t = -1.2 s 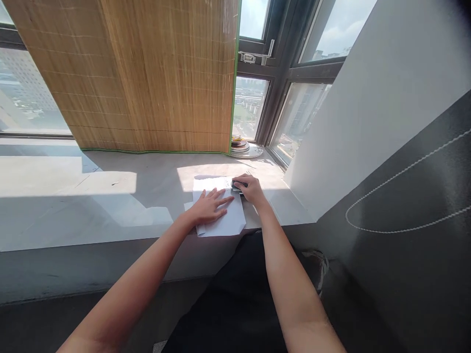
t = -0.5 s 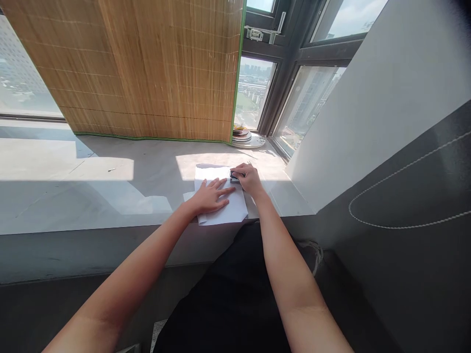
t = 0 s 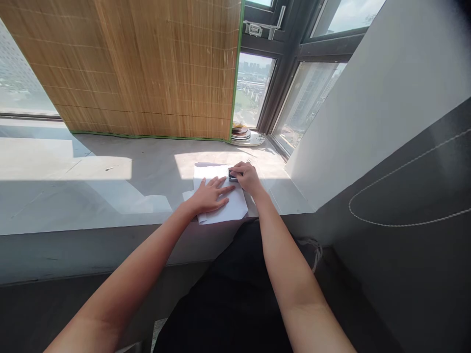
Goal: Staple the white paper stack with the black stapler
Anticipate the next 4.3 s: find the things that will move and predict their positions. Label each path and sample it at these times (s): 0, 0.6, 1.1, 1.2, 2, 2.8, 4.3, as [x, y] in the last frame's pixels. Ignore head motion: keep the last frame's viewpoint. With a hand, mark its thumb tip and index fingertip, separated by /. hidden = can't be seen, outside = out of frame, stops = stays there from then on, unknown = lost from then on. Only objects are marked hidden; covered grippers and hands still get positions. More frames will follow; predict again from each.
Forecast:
black stapler: [234, 176] [242, 176] [248, 171] [248, 171] [215, 177] [256, 178] [166, 181]
white paper stack: [220, 196] [221, 195] [220, 196] [220, 196] [223, 196] [261, 193] [170, 197]
left hand: [228, 199]/[235, 188] [228, 199]/[234, 187] [228, 198]/[233, 187] [228, 198]/[233, 187] [192, 169]/[195, 173] [194, 171]/[197, 176] [130, 178]/[130, 173]
right hand: [232, 172]/[227, 172] [230, 175]/[226, 179] [250, 175]/[246, 165] [251, 176]/[250, 166] [218, 183]/[217, 176] [253, 180]/[254, 174] [165, 163]/[163, 159]

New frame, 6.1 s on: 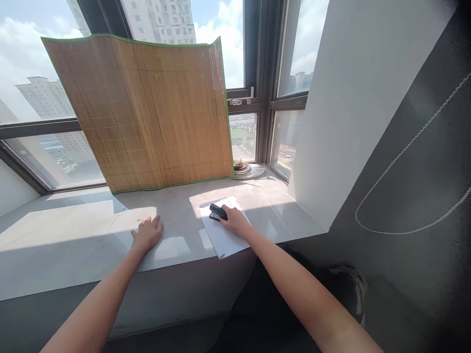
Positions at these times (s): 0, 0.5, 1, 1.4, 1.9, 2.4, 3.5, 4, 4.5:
black stapler: [219, 213] [223, 216] [220, 214] [219, 214] [218, 219] [221, 219] [219, 220] [214, 221] [203, 221]
left hand: [160, 224]/[158, 218] [160, 224]/[158, 218] [160, 224]/[158, 218] [191, 225]/[195, 220] [206, 229]/[208, 222] [207, 228]/[204, 228] [205, 233]/[206, 219] [188, 212]/[193, 211] [188, 216]/[197, 216]
right hand: [220, 221]/[220, 215] [227, 225]/[227, 218] [225, 225]/[226, 219] [222, 222]/[223, 216] [226, 222]/[221, 216] [242, 203]/[238, 212] [236, 210]/[237, 219] [218, 223]/[218, 218] [210, 223]/[203, 225]

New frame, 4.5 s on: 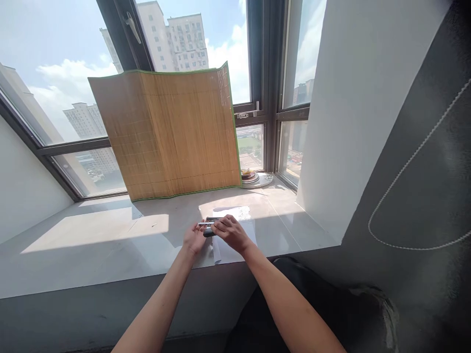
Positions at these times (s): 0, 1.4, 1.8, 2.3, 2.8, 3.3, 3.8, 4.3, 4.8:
black stapler: [211, 227] [227, 231] [234, 231] [236, 231] [236, 231] [236, 231] [236, 231] [236, 231] [231, 231]
small strip of staples: hidden hidden [244, 203] [259, 209] hidden hidden hidden [262, 201] [262, 201]
left hand: [198, 222]/[206, 222] [218, 230]/[223, 229] [210, 226]/[215, 226] [204, 224]/[208, 229] [200, 215]/[199, 217] [203, 217]/[203, 216] [204, 215]/[205, 214] [202, 219]/[202, 221] [213, 228]/[217, 227]
right hand: [217, 230]/[211, 231] [222, 232]/[217, 223] [244, 209]/[240, 207] [260, 209]/[261, 211] [261, 213]/[258, 207] [261, 214]/[256, 209] [259, 211]/[255, 208] [253, 211]/[247, 212] [228, 233]/[229, 228]

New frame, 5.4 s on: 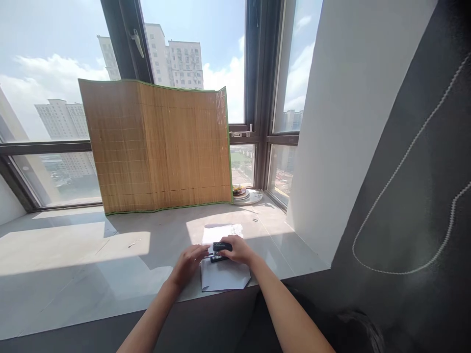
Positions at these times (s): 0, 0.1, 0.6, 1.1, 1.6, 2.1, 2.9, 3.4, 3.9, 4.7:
black stapler: [222, 251] [222, 250] [221, 251] [221, 250] [220, 251] [221, 251] [230, 247] [215, 255] [254, 229] [245, 236]
left hand: [206, 253]/[211, 248] [204, 252]/[212, 247] [205, 253]/[210, 249] [207, 255]/[209, 255] [208, 254]/[209, 255] [208, 254]/[209, 255] [209, 255]/[212, 251] [211, 258]/[208, 248] [208, 253]/[209, 252] [230, 258]/[234, 247]
right hand: [219, 253]/[220, 249] [219, 253]/[220, 249] [219, 253]/[219, 248] [219, 252]/[219, 247] [220, 252]/[218, 247] [219, 252]/[219, 247] [226, 248]/[225, 244] [213, 260]/[209, 252] [252, 229]/[247, 222] [242, 238]/[236, 232]

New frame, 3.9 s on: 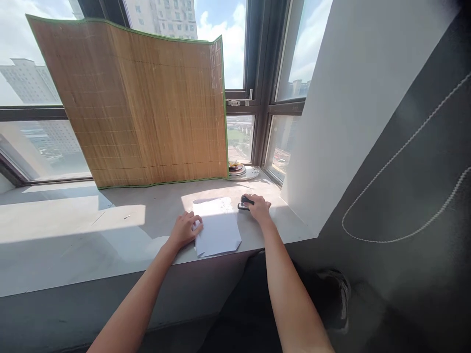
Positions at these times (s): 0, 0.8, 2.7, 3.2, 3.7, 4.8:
black stapler: [247, 203] [238, 210] [229, 212] [228, 211] [227, 210] [212, 210]
left hand: [201, 225]/[202, 224] [222, 229]/[227, 219] unknown
right hand: [245, 203]/[241, 197] [235, 211]/[229, 205] [227, 212]/[220, 209] [228, 212]/[220, 210] [230, 212]/[221, 211] [214, 215]/[215, 212]

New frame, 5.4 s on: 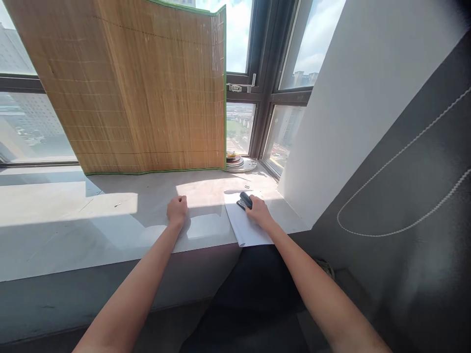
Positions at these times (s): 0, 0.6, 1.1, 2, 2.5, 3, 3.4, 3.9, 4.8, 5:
black stapler: [245, 202] [252, 204] [252, 204] [173, 217] [194, 213] [216, 207] [217, 205] [213, 208] [219, 208] [218, 208]
white paper stack: [248, 221] [255, 219] [220, 223] [173, 238] [198, 232] [219, 224] [222, 224] stops
right hand: [248, 207]/[248, 205] [251, 192]/[245, 186] [214, 199]/[210, 193] [163, 213]/[160, 200] [194, 218]/[185, 201] [212, 207]/[208, 192] [219, 209]/[217, 202] [215, 209]/[210, 201] [235, 196]/[234, 205] [235, 197]/[235, 206]

